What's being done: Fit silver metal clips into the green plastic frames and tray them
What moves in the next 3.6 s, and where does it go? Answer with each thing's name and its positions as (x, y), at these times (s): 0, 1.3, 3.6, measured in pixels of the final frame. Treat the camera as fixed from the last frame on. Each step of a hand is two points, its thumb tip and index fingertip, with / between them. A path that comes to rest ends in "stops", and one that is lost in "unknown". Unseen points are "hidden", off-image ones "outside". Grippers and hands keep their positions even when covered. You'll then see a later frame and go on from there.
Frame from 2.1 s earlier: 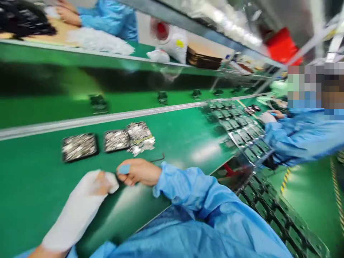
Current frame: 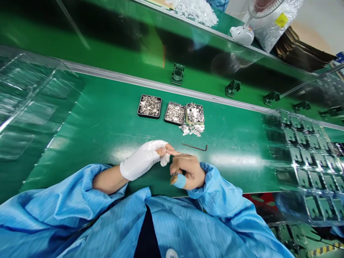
right hand: (172, 180)/(175, 178) (167, 186)/(172, 181) (136, 178)/(135, 145)

